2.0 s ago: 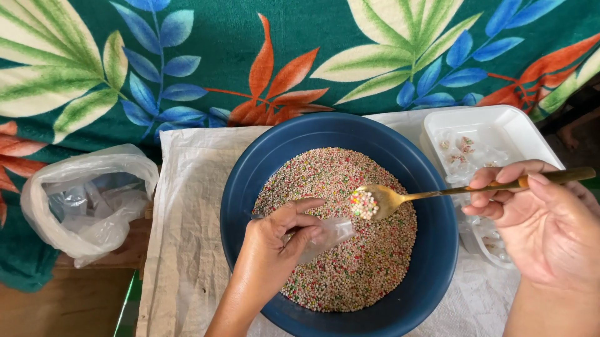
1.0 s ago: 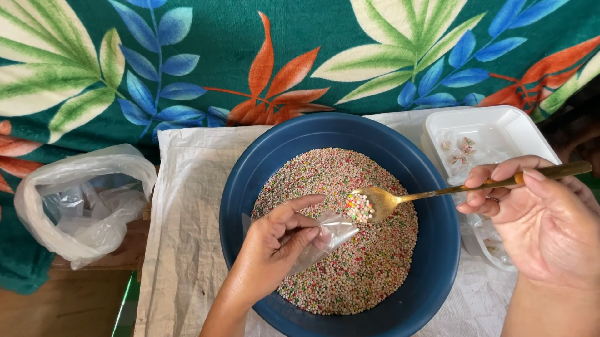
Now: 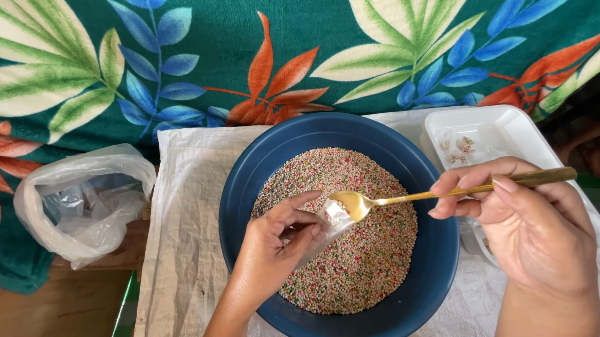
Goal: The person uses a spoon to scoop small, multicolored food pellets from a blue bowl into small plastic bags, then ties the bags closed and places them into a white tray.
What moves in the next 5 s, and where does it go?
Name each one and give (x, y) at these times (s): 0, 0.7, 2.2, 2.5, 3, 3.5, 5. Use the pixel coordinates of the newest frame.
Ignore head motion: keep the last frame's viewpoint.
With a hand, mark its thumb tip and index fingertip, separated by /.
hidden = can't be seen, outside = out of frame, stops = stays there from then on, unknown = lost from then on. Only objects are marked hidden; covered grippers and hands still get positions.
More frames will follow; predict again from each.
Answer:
gold long-handled spoon: (433, 195) (377, 231) (404, 235) (445, 198) (436, 205) (423, 208) (382, 231)
narrow clear plastic bag: (321, 232) (314, 227) (311, 245) (315, 245) (313, 249) (317, 222) (314, 238)
left hand: (318, 229)/(320, 196) (324, 227)/(316, 224) (302, 234)/(309, 248) (306, 234)/(312, 259) (309, 234)/(300, 264) (331, 224)/(321, 222) (342, 268)/(320, 224)
right hand: (503, 184)/(464, 181) (369, 241)/(361, 214) (454, 216)/(435, 216) (532, 179)/(506, 177) (530, 181)/(498, 181) (461, 216)/(437, 215) (349, 233)/(352, 239)

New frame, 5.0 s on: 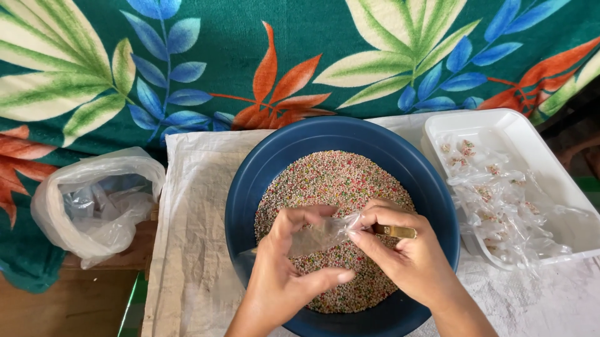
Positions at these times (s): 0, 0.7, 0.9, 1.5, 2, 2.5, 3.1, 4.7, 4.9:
gold long-handled spoon: (382, 229) (362, 242) (356, 256) (445, 197) (430, 204) (347, 266) (327, 244) stops
narrow clear plastic bag: (317, 237) (324, 242) (323, 242) (320, 242) (321, 237) (323, 226) (350, 214) (372, 271) (313, 268)
left hand: (344, 265)/(322, 223) (312, 224)/(320, 240) (307, 225)/(314, 247) (306, 228)/(317, 237) (311, 225)/(324, 220) (311, 207)/(329, 213) (352, 226)/(355, 248) (357, 259)/(339, 258) (332, 230)/(333, 230)
right hand: (351, 232)/(354, 237) (377, 230)/(359, 235) (377, 230)/(357, 228) (527, 172)/(499, 161) (522, 190)/(489, 172) (354, 322)/(332, 295) (373, 176)/(370, 181) (466, 242)/(447, 291) (381, 268)/(381, 281)

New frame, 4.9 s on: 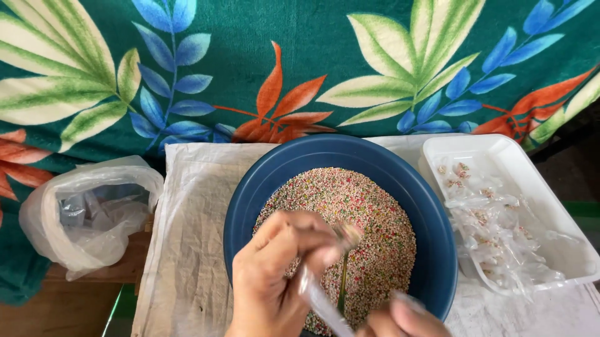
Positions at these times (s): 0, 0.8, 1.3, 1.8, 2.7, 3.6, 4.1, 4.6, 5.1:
narrow clear plastic bag: (314, 290) (338, 266) (369, 289) (339, 245) (341, 252) (354, 272) (357, 271) (357, 288) (509, 182)
left hand: (340, 254)/(339, 253) (350, 264)/(347, 269) (365, 294)/(358, 303) (337, 249)/(336, 252) (355, 268)/(352, 264) (345, 272)/(348, 277) (374, 297)/(357, 270) (351, 284)/(349, 282) (321, 289)/(319, 261)
right hand: (380, 290)/(380, 304) (342, 300)/(351, 291) (369, 303)/(361, 275) (381, 287)/(386, 246) (363, 274)/(357, 258) (370, 290)/(377, 290) (380, 272)/(392, 269) (378, 290)/(379, 294) (490, 177)/(490, 170)

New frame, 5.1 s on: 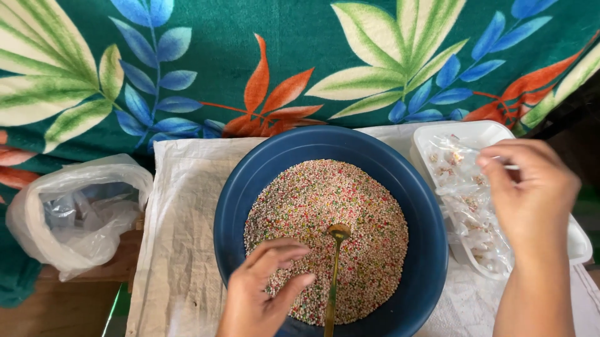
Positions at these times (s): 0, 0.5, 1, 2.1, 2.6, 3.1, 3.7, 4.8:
gold long-handled spoon: (334, 278) (326, 266) (320, 259) (319, 254) (315, 258) (318, 254) stops
narrow clear plastic bag: (497, 167) (427, 164) stops
narrow clear plastic bag: hidden hidden hidden hidden hidden (232, 200) (332, 208) (281, 260)
large translucent plastic bag: (79, 215) (79, 215) (79, 215) hidden (76, 204) (107, 224) (69, 207) (69, 207)
left hand: (312, 278)/(310, 251) (97, 206)/(109, 187) (124, 217)/(120, 210) unknown
right hand: (478, 162)/(478, 155) (323, 313)/(312, 312) (320, 311)/(297, 304) (304, 311)/(287, 302) (315, 314)/(301, 308) (312, 288)/(296, 258) (398, 212)/(392, 199) (314, 304)/(308, 284)

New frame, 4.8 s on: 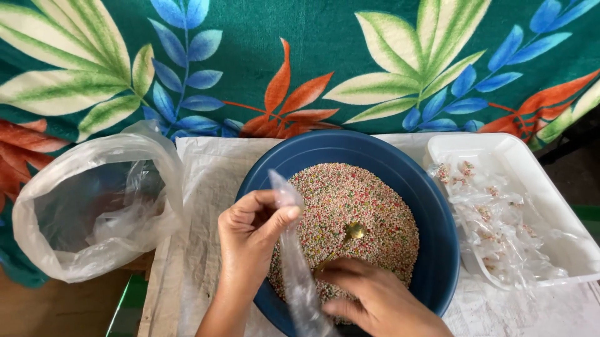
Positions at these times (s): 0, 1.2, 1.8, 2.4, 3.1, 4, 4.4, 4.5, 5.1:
gold long-handled spoon: (335, 253) (377, 218) (434, 203) (444, 199) (443, 207) (384, 249) (343, 270) (343, 283) (343, 283)
narrow clear plastic bag: (295, 257) (301, 275) (294, 275) (293, 280) (296, 276) (308, 227) (319, 251) (323, 255) (356, 199)
left hand: (297, 209)/(289, 202) (321, 235)/(313, 227) (320, 239)/(312, 230) (317, 235)/(315, 230) (321, 229)/(306, 233) (329, 178)/(319, 156) (329, 212)/(323, 186) (334, 214)/(329, 189) (333, 200)/(337, 194)
right hand: (324, 303)/(319, 284) (410, 214)/(390, 213) (513, 207)/(491, 197) (536, 201)/(511, 193) (543, 209)/(511, 203) (406, 306)/(381, 286) outside/(345, 306) (369, 302)/(364, 249) (381, 191)/(382, 190)

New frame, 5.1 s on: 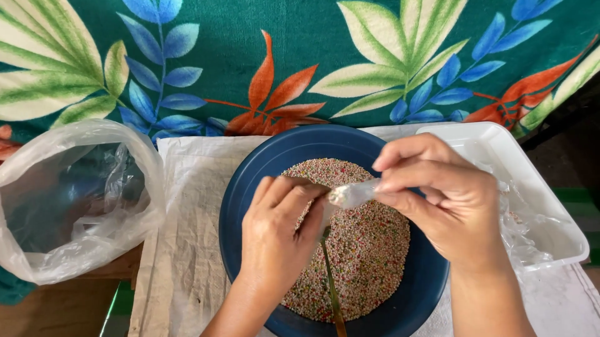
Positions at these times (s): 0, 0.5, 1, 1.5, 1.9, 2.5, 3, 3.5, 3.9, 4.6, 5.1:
narrow clear plastic bag: (345, 198) (355, 197) (354, 220) (447, 220) (353, 253) (449, 250) (443, 239) (385, 187) (421, 233) (403, 271) (400, 232)
left hand: (322, 199)/(325, 193) (360, 209)/(364, 214) (357, 223)/(366, 225) (340, 249)/(335, 255) (355, 266)/(369, 266) (363, 303)/(370, 330) (366, 303)/(348, 324) (345, 271)/(350, 295) (347, 286)/(344, 319) (325, 299)/(320, 300) (339, 284)/(347, 306)
right hand: (370, 189)/(371, 188) (371, 197)/(377, 199) (383, 208)/(392, 207) (593, 184)/(574, 195) (375, 234)/(379, 237) (581, 176)/(576, 170) (567, 149)/(563, 147) (346, 272)/(321, 245) (383, 243)/(383, 274) (528, 192)/(521, 251) (352, 289)/(319, 265)

